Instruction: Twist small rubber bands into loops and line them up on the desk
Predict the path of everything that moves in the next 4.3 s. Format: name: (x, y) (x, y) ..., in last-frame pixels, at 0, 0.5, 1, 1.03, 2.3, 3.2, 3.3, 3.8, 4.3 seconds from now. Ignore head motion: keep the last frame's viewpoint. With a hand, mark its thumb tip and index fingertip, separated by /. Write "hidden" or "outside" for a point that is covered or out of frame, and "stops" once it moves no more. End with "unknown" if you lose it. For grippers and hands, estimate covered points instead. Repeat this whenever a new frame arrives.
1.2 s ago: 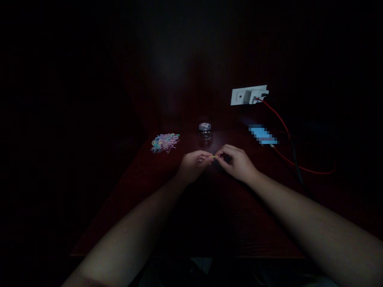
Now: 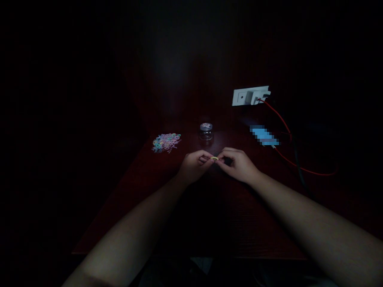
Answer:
yellow rubber band: (215, 158) (215, 159) (215, 160) (215, 160) (190, 155) hidden hidden hidden hidden
left hand: (214, 161)/(214, 159) (215, 163)/(215, 160) (215, 162)/(212, 162) (215, 162)/(212, 162) (194, 157)/(194, 153) (207, 166)/(197, 151) stops
right hand: (218, 162)/(218, 163) (219, 161)/(218, 162) (219, 163)/(220, 163) (219, 163)/(220, 163) (216, 171)/(218, 152) stops

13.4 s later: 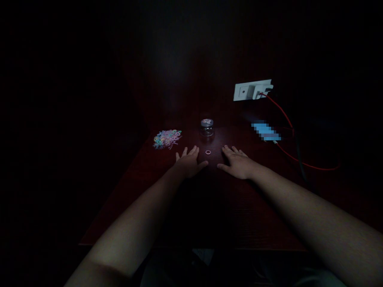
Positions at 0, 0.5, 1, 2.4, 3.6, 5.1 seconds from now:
right hand: (217, 166)/(222, 148) (217, 165)/(222, 146) (218, 164)/(223, 146) (230, 152)/(228, 142) (228, 153)/(227, 143) (226, 153)/(226, 143)

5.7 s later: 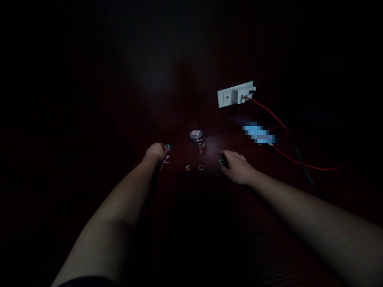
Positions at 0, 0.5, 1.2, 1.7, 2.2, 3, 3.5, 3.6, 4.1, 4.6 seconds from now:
yellow rubber band: (188, 167) (188, 167) (188, 167) (188, 167) (188, 167) (188, 167) (191, 170) (192, 169) (195, 170) hidden
light blue rubber band: hidden hidden hidden (161, 152) (180, 169) hidden hidden hidden (190, 168) (205, 174)
left hand: (169, 151)/(168, 152) (161, 144)/(159, 146) (153, 149)/(154, 145) (162, 152)/(161, 148) (179, 166)/(181, 162) (187, 174)/(195, 167) (186, 178)/(195, 172) (187, 178)/(197, 171) (193, 170)/(190, 152) (209, 177)/(198, 159)
right hand: (221, 166)/(219, 154) (220, 166)/(219, 154) (218, 167)/(219, 154) (218, 167)/(219, 154) (218, 171)/(217, 157) (211, 181)/(211, 161) (207, 184)/(203, 166) (208, 184)/(204, 166) (212, 180)/(204, 162) (209, 178)/(203, 175)

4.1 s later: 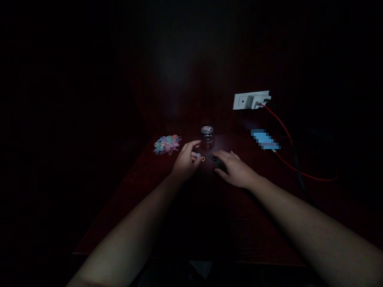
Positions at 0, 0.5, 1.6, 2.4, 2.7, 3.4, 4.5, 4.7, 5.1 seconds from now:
light blue rubber band: (199, 155) (212, 162) (213, 162) (215, 165) stops
left hand: (201, 158)/(201, 142) (216, 165)/(207, 149) (213, 164)/(211, 164) (215, 168)/(214, 168) (214, 168)/(213, 167) (214, 166)/(214, 167) (212, 164)/(212, 163) (212, 163)/(213, 165) (216, 167)/(213, 167)
right hand: (216, 170)/(212, 153) (215, 165)/(210, 163) (217, 163)/(215, 166) (218, 166)/(218, 167) (217, 167)/(218, 167) (217, 165)/(219, 167) (216, 166)/(216, 168) (216, 165)/(217, 166) (217, 165)/(220, 166)

